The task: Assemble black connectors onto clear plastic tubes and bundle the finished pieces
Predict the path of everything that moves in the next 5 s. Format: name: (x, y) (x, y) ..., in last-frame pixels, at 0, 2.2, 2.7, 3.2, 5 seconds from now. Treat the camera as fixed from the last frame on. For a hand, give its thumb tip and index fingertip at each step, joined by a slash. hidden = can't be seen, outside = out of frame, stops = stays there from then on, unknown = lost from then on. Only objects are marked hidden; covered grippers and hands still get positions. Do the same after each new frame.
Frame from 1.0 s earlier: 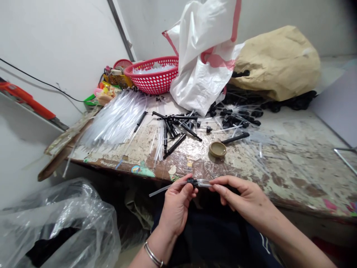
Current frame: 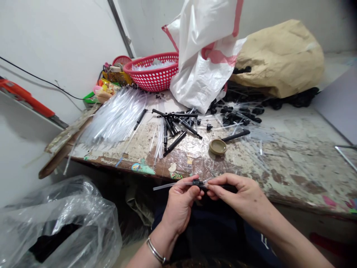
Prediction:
black connector with short clear tube: (197, 184) hidden hidden hidden (321, 121)
long clear plastic tube: hidden hidden (126, 148) (109, 135) (302, 180)
left hand: (199, 186)/(198, 176) (161, 179)/(164, 178) (120, 155)/(121, 158) (103, 145)/(106, 145) (161, 155)/(161, 150)
right hand: (209, 186)/(207, 187) (206, 142)/(203, 142) unknown

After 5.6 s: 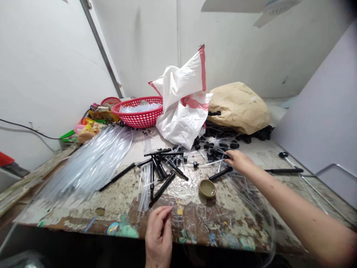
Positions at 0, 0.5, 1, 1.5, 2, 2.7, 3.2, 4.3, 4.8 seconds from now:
long clear plastic tube: (269, 220) (292, 262) outside (228, 231) (219, 212) (215, 184) (204, 234) (200, 256) (205, 250)
black connector with short clear tube: (227, 156) (240, 170) (202, 236) (191, 236) (188, 242) (190, 241) (182, 236) (186, 254) (159, 249)
left hand: (168, 218)/(172, 209) (191, 227)/(190, 211) (202, 239)/(198, 226) (195, 242)/(188, 220) (197, 251)/(191, 230) (196, 248)/(193, 226) (185, 242)/(180, 222) (190, 259)/(187, 241) (157, 243)/(158, 240)
right hand: (226, 159)/(224, 156) (235, 174)/(232, 168) (207, 250)/(196, 229) (234, 238)/(218, 229) (228, 220)/(219, 214) (219, 188)/(218, 192) (210, 237)/(204, 235) (205, 255)/(199, 262) (239, 263)/(232, 254)

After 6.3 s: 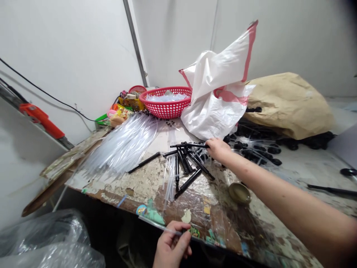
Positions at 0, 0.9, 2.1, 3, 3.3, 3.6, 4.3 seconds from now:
long clear plastic tube: (215, 244) outside outside outside outside outside outside
black connector with short clear tube: (183, 234) (191, 230) (200, 235) (207, 226) (208, 227) (209, 228) (214, 233)
black plastic rod with clear tube: (196, 145) outside (339, 234) outside outside outside outside
left hand: (188, 231)/(190, 228) (200, 237)/(203, 230) (220, 257)/(215, 239) (223, 245)/(220, 231) (223, 246)/(221, 233) (225, 246)/(223, 232) (234, 257)/(229, 239)
right hand: (208, 148)/(205, 148) outside (266, 196)/(263, 198) (260, 259)/(247, 251) (261, 260)/(249, 251) (262, 261)/(250, 254) (253, 267)/(247, 263)

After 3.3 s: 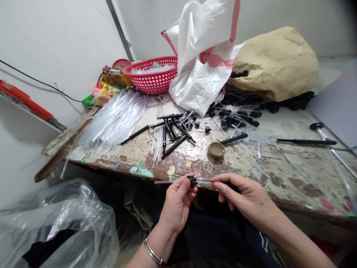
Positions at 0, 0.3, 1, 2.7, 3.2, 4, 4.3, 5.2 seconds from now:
black connector with short clear tube: (192, 182) (193, 182) (197, 185) (317, 126) stops
black plastic rod with clear tube: (234, 188) (234, 189) (228, 191) hidden (292, 135) stops
black connector with short clear tube: hidden hidden hidden (231, 123) (231, 123) (217, 134) (178, 176) (179, 178)
black plastic rod with clear tube: hidden hidden hidden hidden hidden (220, 133) (216, 137) (205, 152)
left hand: (189, 179)/(192, 174) (191, 179)/(193, 174) (197, 185)/(198, 178) unknown
right hand: (215, 184)/(210, 183) (216, 184)/(211, 184) (208, 188)/(207, 188) unknown

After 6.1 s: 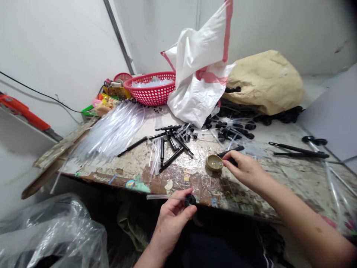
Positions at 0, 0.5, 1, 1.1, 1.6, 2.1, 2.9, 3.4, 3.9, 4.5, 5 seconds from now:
black connector with short clear tube: (190, 200) (191, 198) (185, 192) (185, 192) (185, 192) (184, 195) (185, 199) (185, 196) (187, 199) (190, 201) (184, 197)
black plastic rod with clear tube: (237, 164) (246, 195) (225, 196) (225, 197) (224, 199) (224, 200) (222, 202) (222, 204) (222, 208) (222, 211) (215, 201)
left hand: (196, 207)/(193, 190) (195, 205)/(190, 189) (182, 197)/(179, 185) (179, 195)/(178, 185) (183, 201)/(178, 185) (179, 197)/(179, 187) (177, 199)/(176, 197) (180, 201)/(179, 190) (183, 205)/(182, 191) (188, 208)/(185, 192) (184, 198)/(181, 185)
right hand: (224, 161)/(223, 163) (227, 165)/(223, 163) (209, 195)/(208, 193) (208, 195)/(207, 194) (207, 195)/(207, 194) (208, 197)/(208, 196) (206, 200)/(206, 199) (203, 200)/(204, 200) (203, 206)/(203, 204) (198, 209)/(201, 211) (196, 197)/(195, 199)

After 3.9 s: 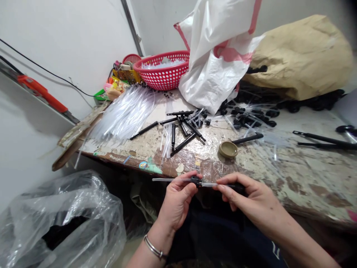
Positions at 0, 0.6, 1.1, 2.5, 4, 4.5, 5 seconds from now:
black connector with short clear tube: (196, 182) (200, 183) (196, 177) (184, 162) (183, 161) (185, 160) (189, 160)
black plastic rod with clear tube: (238, 190) (237, 192) (229, 183) hidden (203, 171) (204, 179) (208, 181)
left hand: (196, 184)/(194, 172) (201, 187)/(198, 174) (197, 178)/(193, 167) (185, 168)/(185, 157) (184, 164)/(184, 156) (186, 162)/(185, 156) (190, 161)/(189, 155)
right hand: (217, 187)/(216, 186) (212, 189)/(214, 191) (210, 178)/(208, 181) (161, 131)/(157, 130) unknown

